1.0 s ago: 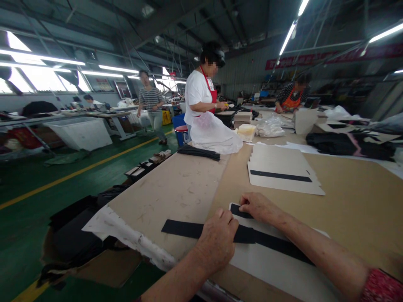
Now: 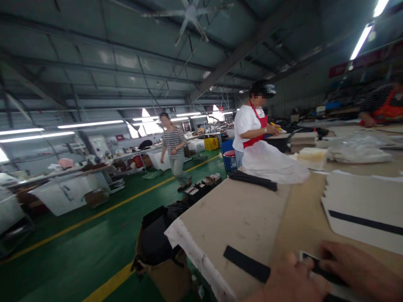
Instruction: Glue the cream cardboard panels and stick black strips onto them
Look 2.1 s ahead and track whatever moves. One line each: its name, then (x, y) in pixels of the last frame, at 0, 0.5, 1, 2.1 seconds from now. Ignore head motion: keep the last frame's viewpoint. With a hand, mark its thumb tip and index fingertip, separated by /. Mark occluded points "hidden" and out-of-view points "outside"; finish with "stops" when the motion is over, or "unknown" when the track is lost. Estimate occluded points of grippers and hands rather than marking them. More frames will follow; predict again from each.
black strip: (327, 273) (398, 301) (389, 298) (381, 295)
black strip: (268, 275) (264, 266) (263, 265) (287, 266)
left hand: outside/(319, 284) (303, 290)/(315, 281) (301, 286)/(313, 280) outside/(350, 276)
right hand: (320, 260)/(320, 262) outside outside outside/(393, 292)

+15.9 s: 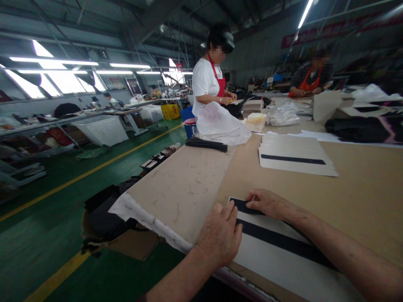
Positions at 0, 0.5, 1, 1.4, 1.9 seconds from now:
right hand: (249, 205)/(248, 205) (287, 219)/(276, 206) (321, 227)/(326, 225) stops

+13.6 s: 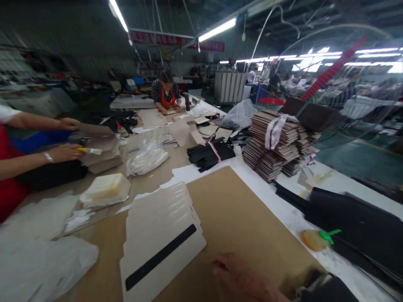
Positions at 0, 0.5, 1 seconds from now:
right hand: (215, 269)/(210, 271) (213, 181)/(211, 182) (212, 161)/(208, 157)

